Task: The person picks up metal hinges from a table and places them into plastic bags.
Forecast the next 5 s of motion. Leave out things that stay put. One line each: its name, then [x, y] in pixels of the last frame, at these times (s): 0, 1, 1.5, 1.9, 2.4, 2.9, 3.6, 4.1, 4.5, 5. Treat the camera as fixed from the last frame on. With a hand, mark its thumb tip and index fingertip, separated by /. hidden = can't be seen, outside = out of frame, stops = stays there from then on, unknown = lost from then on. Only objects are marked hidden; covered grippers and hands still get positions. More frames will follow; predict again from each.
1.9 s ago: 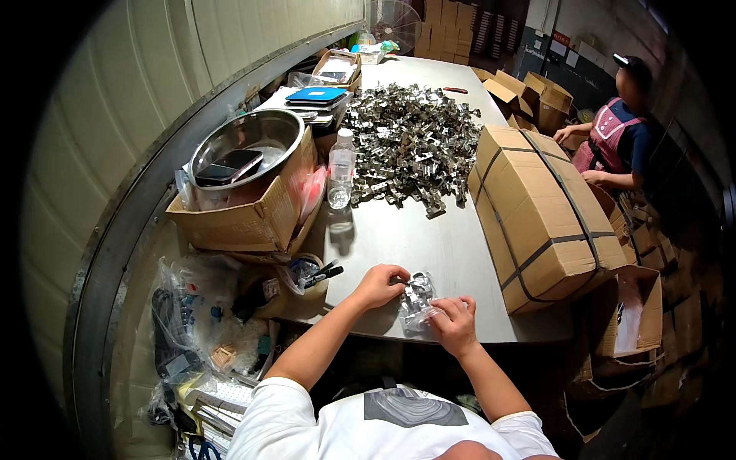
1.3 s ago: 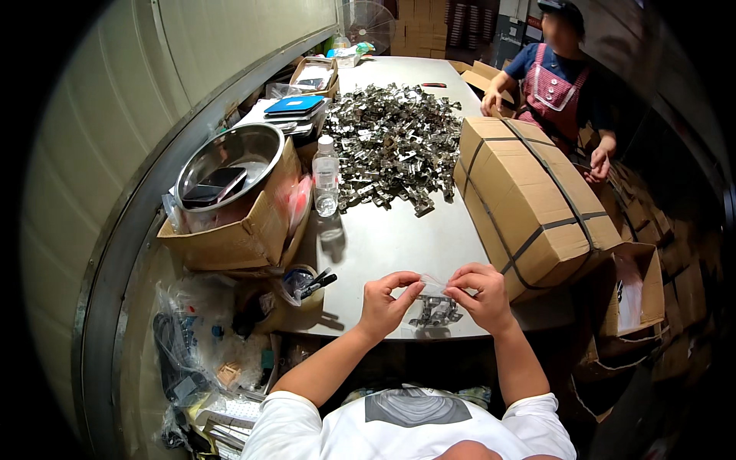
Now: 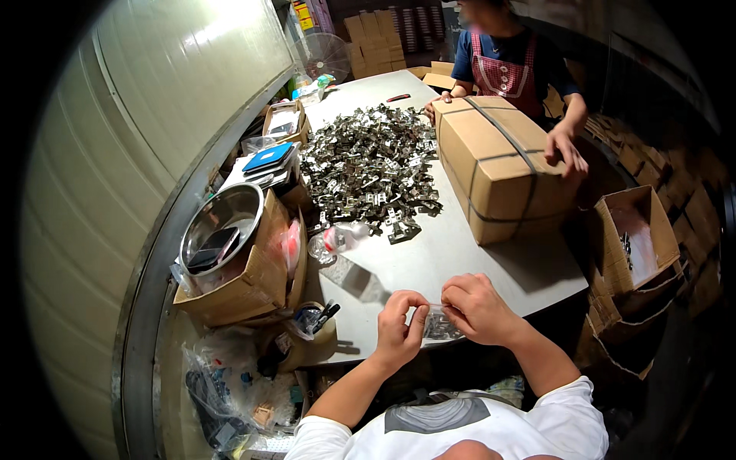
clear zip bag filled with hinges: [439, 323] [587, 152] hidden hidden hidden hidden hidden hidden hidden hidden
clear plastic water bottle: [338, 240] [345, 264] [355, 255] [149, 286] [162, 293] [166, 285] stops
left hand: [424, 305]/[423, 306] [380, 290]/[384, 261] [384, 265]/[369, 247] [140, 305]/[131, 312] [168, 305]/[139, 316] [525, 257]/[523, 240] [478, 255]/[479, 226] [439, 269]/[437, 261] [437, 275]/[437, 267] [432, 273]/[431, 268]
right hand: [445, 311]/[447, 305] [612, 143]/[614, 140] [495, 237]/[499, 238] [500, 237]/[502, 240] [498, 238]/[501, 241] [518, 236]/[521, 236] [511, 242]/[516, 235] [643, 260]/[648, 255] [641, 251]/[644, 258] [639, 260]/[642, 263]

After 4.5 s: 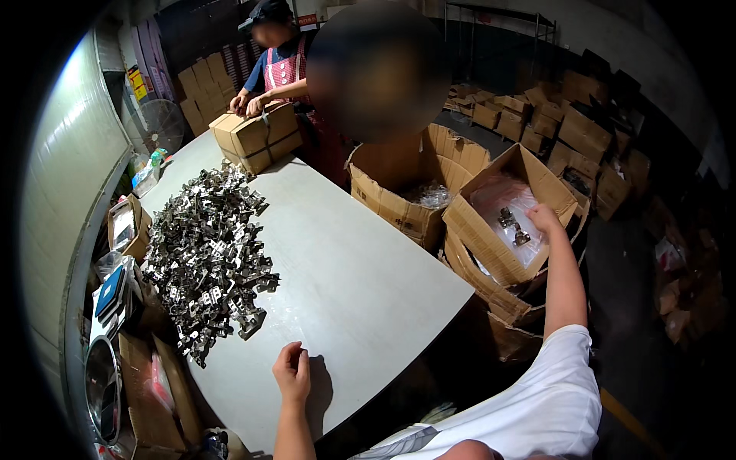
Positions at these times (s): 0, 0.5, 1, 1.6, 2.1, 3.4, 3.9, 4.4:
stack of empty clear zip bags: hidden hidden [507, 200] [502, 176] [274, 385] [236, 408] stops
small clear zip bag: hidden hidden hidden hidden hidden hidden [324, 350] [309, 370]
left hand: [303, 352]/[300, 345] [298, 352]/[295, 347] [297, 354]/[293, 347] [315, 353]/[308, 342] [289, 410]/[256, 399] [306, 401]/[296, 392] [305, 363]/[319, 357] [310, 365]/[313, 369]
right hand: [524, 212]/[530, 217] [525, 219]/[530, 219] [522, 199]/[520, 201] [520, 180]/[519, 174] [308, 339]/[301, 336] [249, 359]/[246, 354] [329, 350]/[319, 349] [316, 388]/[304, 368]

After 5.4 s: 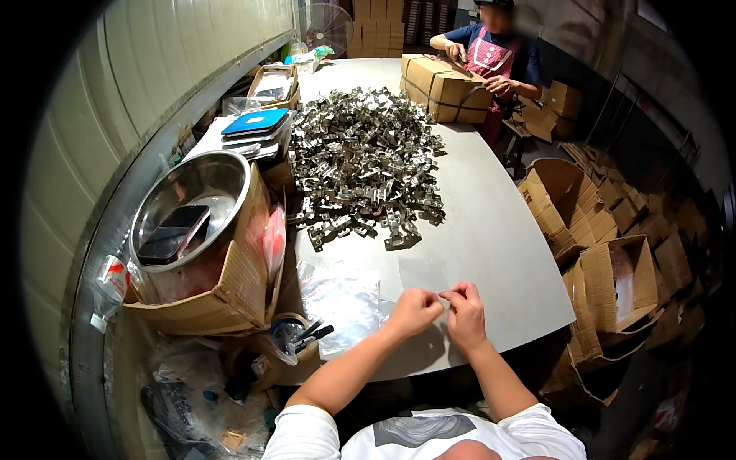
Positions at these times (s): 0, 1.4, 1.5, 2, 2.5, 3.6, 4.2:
small clear zip bag: [423, 278] [429, 277] [431, 274] [424, 268] [430, 270] [439, 272] [426, 276]
metal hinge: hidden [484, 277] [492, 281] [453, 296] [436, 269] [442, 273] hidden
left hand: [438, 304]/[435, 312] [416, 297]/[429, 285] [418, 301]/[433, 288] [429, 304]/[437, 279] [438, 306]/[449, 281] [447, 319]/[458, 296] [435, 313]/[450, 299]
right hand: [448, 306]/[444, 297] [492, 292]/[502, 288] [497, 298]/[507, 296] [460, 307]/[470, 306] [451, 299]/[454, 294] [458, 300]/[466, 300] [409, 246]/[408, 243]

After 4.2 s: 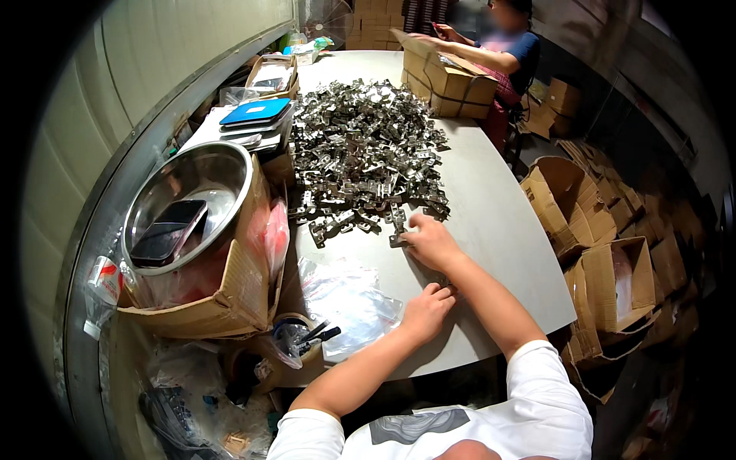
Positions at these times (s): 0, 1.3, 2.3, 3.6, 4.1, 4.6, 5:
small clear zip bag: [430, 274] [448, 287] [448, 327] [461, 324] [462, 299] [458, 312] [454, 304]
metal hinge: [399, 229] [455, 287] hidden hidden hidden hidden hidden
left hand: [439, 311]/[454, 297] [454, 329]/[474, 309] [447, 307]/[424, 303] [444, 306]/[441, 294] [443, 291]/[442, 288] [435, 285]/[441, 281] [436, 287]/[439, 279]
right hand: [413, 243]/[412, 239] [462, 312]/[465, 306] [460, 315]/[463, 306] [476, 321]/[495, 300] [472, 304]/[479, 297] [479, 287]/[473, 289] [476, 284]/[464, 289]

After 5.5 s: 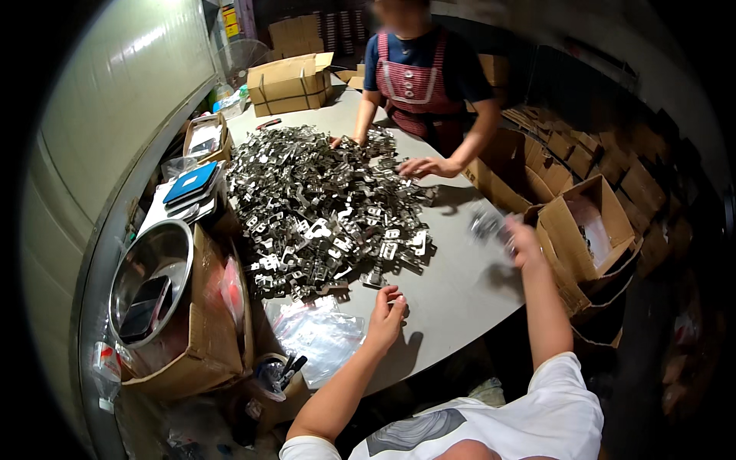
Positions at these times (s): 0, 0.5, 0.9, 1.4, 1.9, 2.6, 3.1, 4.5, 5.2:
small clear zip bag: hidden hidden hidden [432, 272] [419, 290] [432, 294] [426, 322] [431, 309] [428, 315]
metal hinge: hidden hidden hidden hidden hidden [394, 286] [386, 301] [398, 291] [398, 291]
metal hinge: hidden hidden hidden hidden hidden hidden hidden [469, 306] [430, 313]
left hand: [404, 298]/[397, 287] [427, 325]/[426, 319] [444, 352]/[444, 348] [426, 306]/[426, 296] [418, 305]/[420, 310] [428, 316]/[426, 323] [396, 307]/[395, 305] [418, 328]/[428, 311] [455, 347]/[461, 319]
right hand: [510, 216]/[503, 224] [424, 274]/[422, 268] [347, 331]/[345, 324] [441, 273]/[441, 277] [443, 305]/[449, 288] [442, 317]/[436, 316] [437, 340]/[439, 334] [484, 319]/[489, 315] [460, 341]/[466, 335]

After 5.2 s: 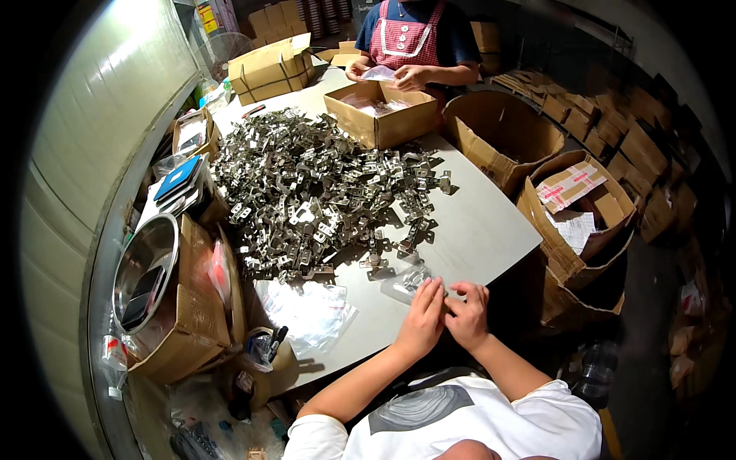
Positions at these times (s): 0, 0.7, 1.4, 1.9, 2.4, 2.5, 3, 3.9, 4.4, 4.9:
small clear zip bag: [409, 283] [417, 281] [418, 281] [421, 283] [421, 273] [420, 278] [422, 288] [453, 320] [464, 284] hidden
metal hinge: [414, 236] [414, 236] [459, 249] [470, 278] [464, 303] [459, 295] hidden hidden hidden hidden
left hand: [440, 314]/[442, 285] [427, 327]/[439, 302] [425, 319]/[434, 300] [423, 321]/[430, 298] [442, 315]/[451, 288] [448, 317]/[457, 291] [415, 331]/[419, 319] [448, 315]/[422, 317] [417, 305]/[403, 302] [358, 328]/[352, 324]
right hand: [444, 308]/[449, 301] [440, 300]/[446, 281] [476, 244]/[475, 237] [490, 297]/[492, 291] [468, 305]/[466, 306] [458, 308]/[455, 308] [444, 319]/[438, 302] [464, 314]/[467, 309] [492, 244]/[496, 242] [459, 222]/[462, 220]

